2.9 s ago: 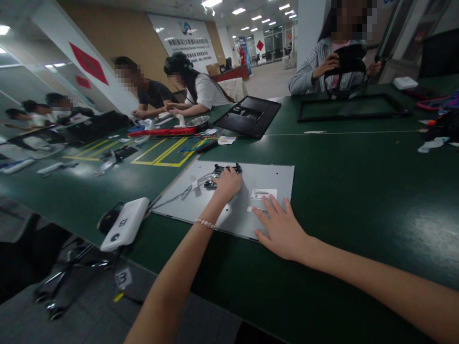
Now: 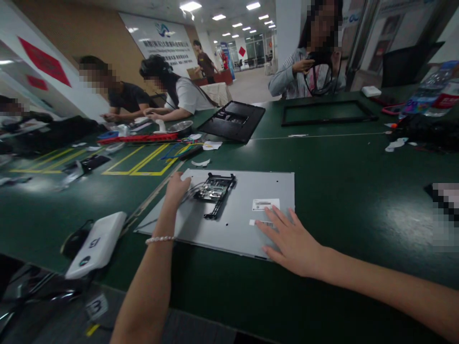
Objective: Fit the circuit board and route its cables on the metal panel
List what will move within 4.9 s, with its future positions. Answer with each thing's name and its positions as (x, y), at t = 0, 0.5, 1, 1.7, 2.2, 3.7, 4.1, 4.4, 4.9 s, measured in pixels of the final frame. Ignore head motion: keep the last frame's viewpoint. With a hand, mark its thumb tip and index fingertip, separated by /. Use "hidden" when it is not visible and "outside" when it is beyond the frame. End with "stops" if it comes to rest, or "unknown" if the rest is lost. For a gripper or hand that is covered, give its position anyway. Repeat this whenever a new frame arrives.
grey metal panel: (229, 208) (231, 215) (243, 217) (260, 221) (265, 220) (335, 229) stops
green circuit board in black bracket with cables: (214, 190) (214, 190) (214, 190) (214, 190) (214, 190) (214, 190) (214, 190) (214, 190) (312, 203)
right hand: (262, 250)/(256, 222) (297, 209)/(293, 193) (322, 192)/(309, 185) (371, 196)/(346, 186) (375, 193)/(350, 187) (382, 198)/(387, 180) (382, 200)/(388, 184) (359, 207)/(360, 177) (328, 221)/(323, 179)

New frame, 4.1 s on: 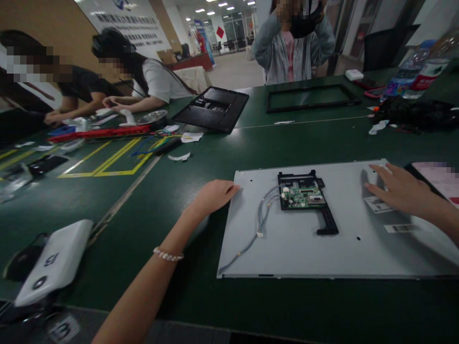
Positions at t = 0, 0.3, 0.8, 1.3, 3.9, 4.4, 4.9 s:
left hand: (238, 188)/(231, 197) (239, 187)/(231, 196) (238, 183)/(232, 195) (236, 171)/(234, 176) unknown
right hand: (366, 184)/(371, 168) (345, 193)/(346, 163) (317, 209)/(310, 167) (314, 208)/(310, 168) unknown

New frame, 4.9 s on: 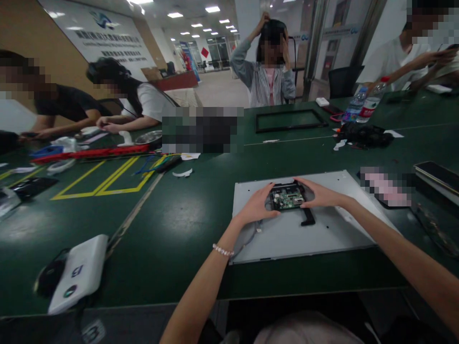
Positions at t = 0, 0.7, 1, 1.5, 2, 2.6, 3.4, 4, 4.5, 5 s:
left hand: (281, 216)/(275, 183) (275, 215)/(273, 185) (277, 219)/(276, 188) (273, 217)/(272, 188) (272, 215)/(272, 189) (273, 216)/(272, 188) (275, 221)/(275, 191) (224, 178)/(213, 165) (210, 180)/(204, 174) (201, 173)/(193, 172)

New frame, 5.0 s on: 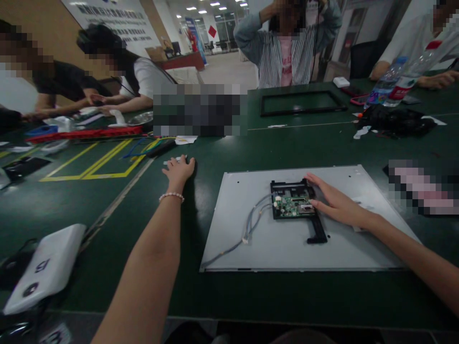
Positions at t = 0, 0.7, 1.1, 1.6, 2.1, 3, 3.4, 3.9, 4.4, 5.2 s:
white tape strip: (171, 161) (212, 170) (212, 171) (210, 171) (211, 171) (212, 170) (221, 161) (262, 183) stops
left hand: (193, 159)/(184, 157) (216, 177)/(216, 164) (215, 176)/(212, 169) (207, 176)/(210, 172) (208, 175)/(210, 174) (209, 175)/(213, 172) (215, 167)/(219, 164) (261, 189)/(261, 190) (262, 191)/(260, 183) (261, 189)/(264, 190)
right hand: (312, 202)/(307, 174) (312, 206)/(305, 179) (313, 206)/(304, 180) (313, 207)/(303, 181) (313, 206)/(303, 180) (317, 217)/(309, 179) (317, 218)/(310, 180) (313, 198)/(303, 180) (270, 194)/(264, 189) (290, 176)/(285, 179)

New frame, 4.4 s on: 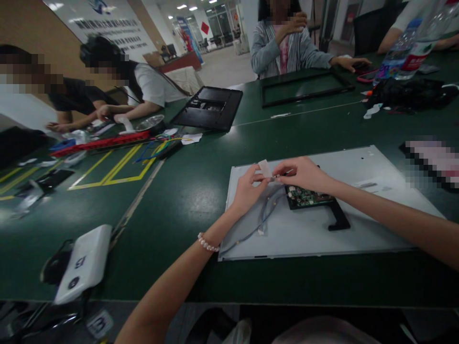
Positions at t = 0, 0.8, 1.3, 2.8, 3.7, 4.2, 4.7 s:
white tape strip: (265, 170) (265, 173) (267, 175) (278, 190) (269, 196) (274, 202) (281, 208)
left hand: (270, 180)/(268, 172) (269, 178)/(272, 178) (268, 179)/(270, 174) (271, 190)/(273, 190) (269, 198)/(268, 197) (275, 203)/(270, 198) (278, 203)/(272, 198)
right hand: (279, 182)/(272, 177) (297, 162)/(292, 166) (294, 171)/(292, 172) (284, 189)/(282, 192) (283, 208)/(281, 212) (277, 238)/(268, 222) (288, 253)/(272, 236)

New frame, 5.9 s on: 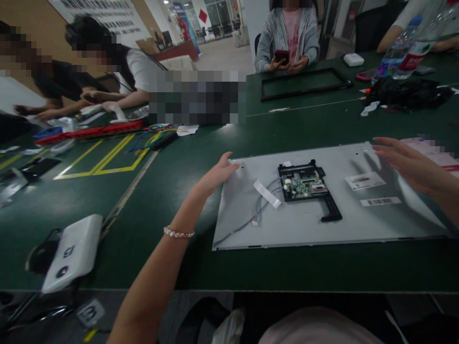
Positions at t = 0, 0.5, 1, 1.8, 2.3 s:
grey metal panel: (313, 194) (281, 193) (266, 190) (202, 182) (204, 183)
green circuit board in black bracket with cables: (303, 184) (303, 184) (303, 184) (196, 169) hidden
left hand: (238, 165)/(234, 153) (224, 156)/(212, 144) (232, 158)/(227, 148) (217, 177)/(204, 169) unknown
right hand: (376, 153)/(374, 141) (351, 192)/(337, 166) (328, 219)/(314, 181) (249, 202)/(245, 184) (250, 201)/(246, 184)

